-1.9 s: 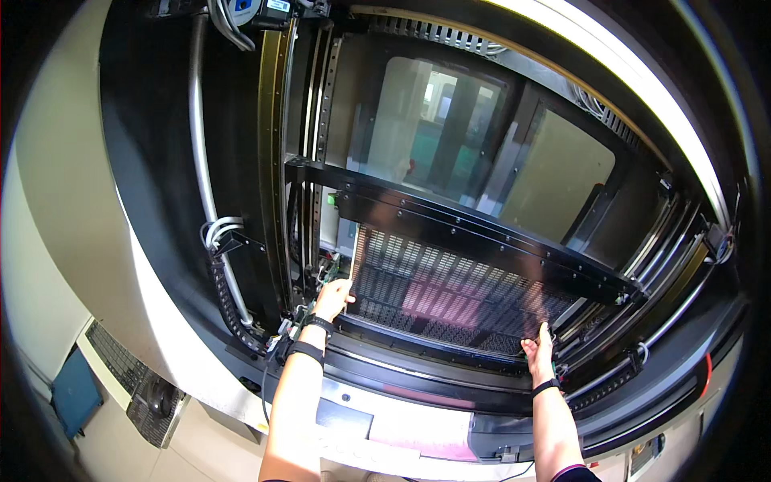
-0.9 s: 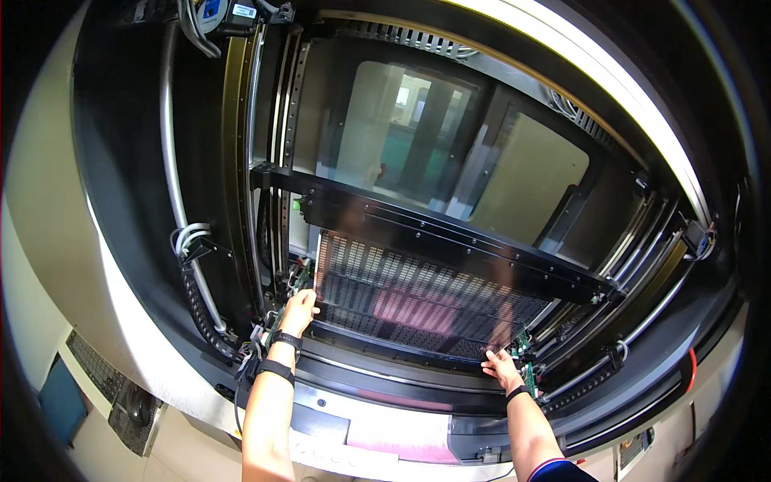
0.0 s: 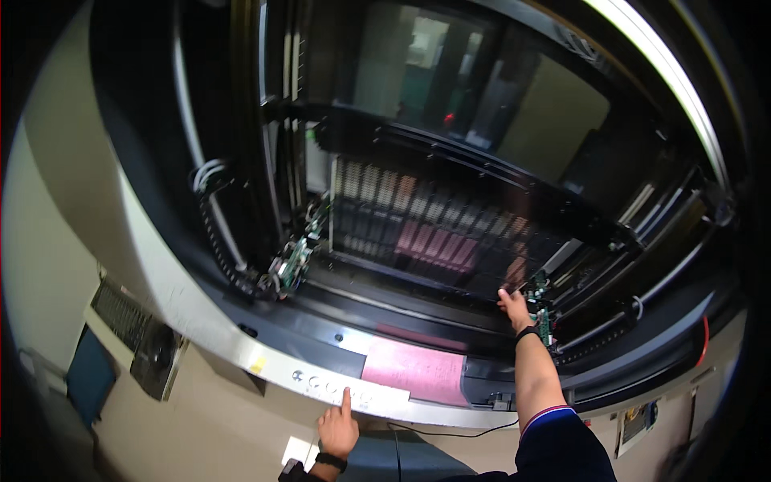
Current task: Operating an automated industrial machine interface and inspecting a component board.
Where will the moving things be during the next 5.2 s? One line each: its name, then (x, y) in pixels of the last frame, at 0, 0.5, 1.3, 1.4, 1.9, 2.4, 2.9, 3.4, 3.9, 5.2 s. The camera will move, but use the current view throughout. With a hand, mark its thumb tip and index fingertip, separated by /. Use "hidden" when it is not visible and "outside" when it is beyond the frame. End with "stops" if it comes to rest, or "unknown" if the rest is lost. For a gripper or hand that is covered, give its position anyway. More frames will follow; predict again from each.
large black circuit board panel: (431, 231) (431, 230) (436, 224) (433, 225) (432, 225) (447, 225) (430, 221) (456, 211) (437, 222) (436, 224)
left hand: (349, 421)/(345, 392) (353, 420)/(344, 402) (341, 407)/(333, 387) (327, 394)/(318, 373) (320, 401)/(314, 382) (333, 407)/(324, 387) (319, 447)/(307, 434) (270, 460)/(271, 455) (329, 425)/(317, 403) (332, 410)/(329, 383)
right hand: (499, 290)/(502, 289) (499, 287)/(502, 290) (507, 287)/(508, 288) (505, 286)/(507, 287) (504, 288)/(506, 290) (522, 291)/(531, 290) (448, 284)/(441, 257) (513, 277)/(516, 271) (522, 274)/(524, 283) (521, 275)/(517, 281)

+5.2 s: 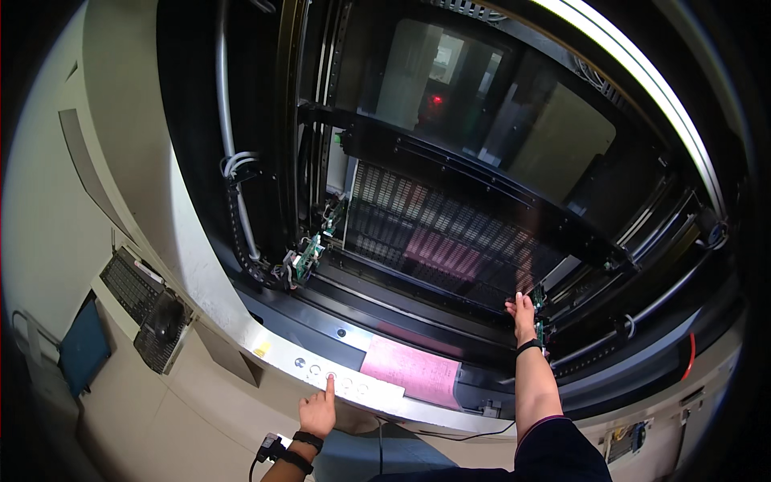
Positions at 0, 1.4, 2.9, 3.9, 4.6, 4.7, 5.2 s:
large black circuit board panel: (442, 237) (436, 237) (397, 272) stops
left hand: (327, 404)/(326, 377) (330, 413)/(325, 385) outside outside (137, 470)/(143, 468) (133, 464)/(139, 463) (84, 413)/(86, 408)
right hand: (518, 292)/(514, 298) (513, 294)/(513, 295) (347, 409)/(345, 409) outside (124, 479)/(119, 477) (118, 476)/(116, 474) (149, 347)/(150, 332)

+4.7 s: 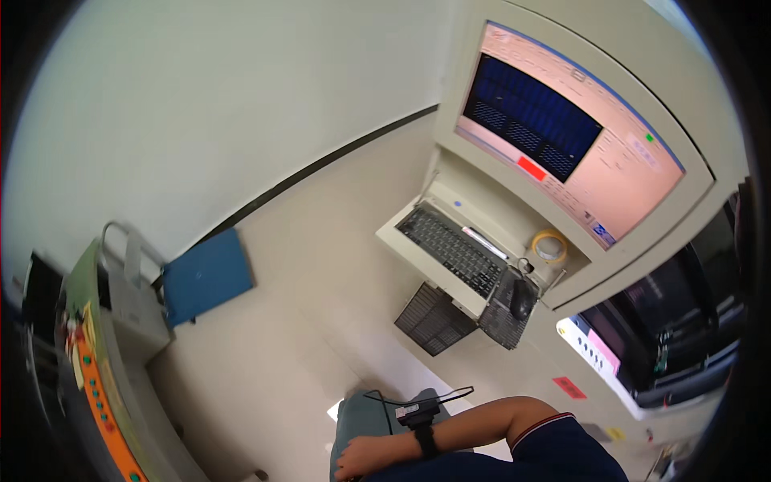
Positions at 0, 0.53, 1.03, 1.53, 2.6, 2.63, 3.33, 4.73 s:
left hand: (299, 441)/(301, 437) (226, 374)/(228, 367) (391, 222)/(386, 209) (399, 225)/(392, 212) stops
right hand: (361, 480)/(348, 477) (496, 325)/(511, 310) (496, 307)/(512, 291) (505, 310)/(518, 295) stops

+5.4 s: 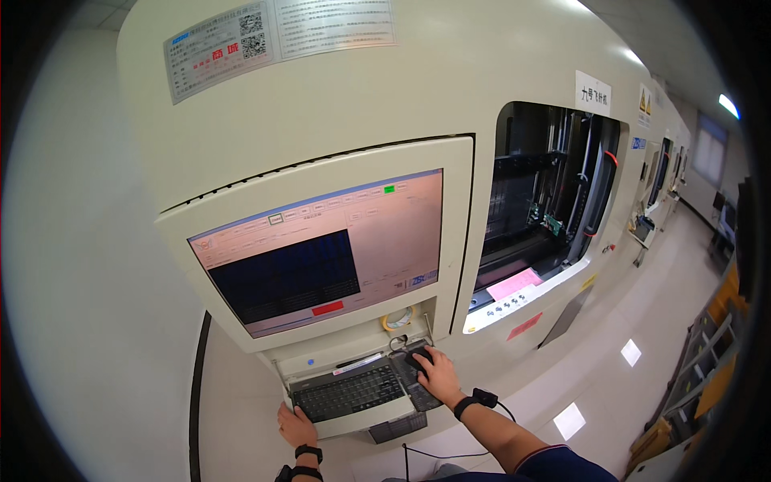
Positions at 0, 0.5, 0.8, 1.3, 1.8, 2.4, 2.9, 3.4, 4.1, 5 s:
left hand: (297, 410)/(283, 404) (296, 411)/(282, 406) (301, 409)/(285, 404) (303, 408)/(287, 404) (302, 409)/(287, 405) (301, 408)/(286, 403) (287, 411)/(284, 411) (303, 413)/(298, 416) (298, 416)/(291, 426) (297, 415)/(293, 418)
right hand: (421, 375)/(417, 355) (419, 375)/(414, 359) (423, 375)/(417, 360) (423, 376)/(417, 360) (423, 376)/(417, 361) (423, 375)/(417, 359) (421, 376)/(417, 357) (410, 391)/(402, 380) (393, 412)/(387, 399) (392, 411)/(387, 399)

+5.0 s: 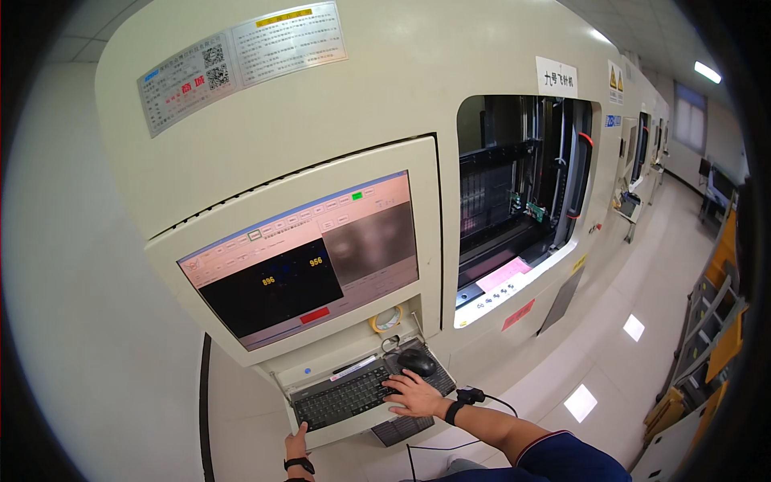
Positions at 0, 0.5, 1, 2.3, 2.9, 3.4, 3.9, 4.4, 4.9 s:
right hand: (392, 410)/(387, 399) (394, 402)/(401, 392) (397, 400)/(402, 391) (396, 400)/(398, 388) (395, 400)/(395, 385) (397, 399)/(398, 386) (393, 403)/(392, 391) (393, 403)/(393, 388) (396, 400)/(401, 391)

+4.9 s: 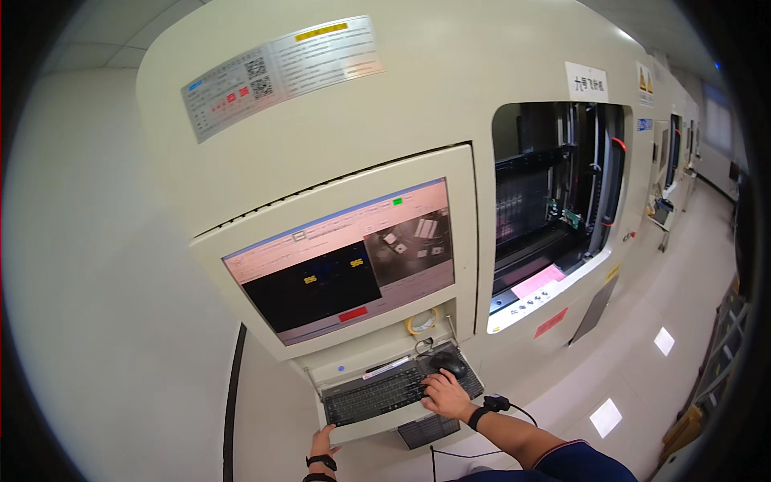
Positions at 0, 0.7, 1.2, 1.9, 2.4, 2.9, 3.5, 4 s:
left hand: (330, 427)/(330, 428) (331, 425)/(331, 427) (331, 426)/(328, 428) (330, 424)/(328, 427) (311, 419)/(326, 428) stops
right hand: (424, 401)/(429, 392) (422, 406)/(423, 396) (421, 405)/(424, 396) (420, 405)/(422, 391) (417, 403)/(423, 397) (418, 401)/(424, 398) (415, 400)/(417, 381) (413, 400)/(413, 385)

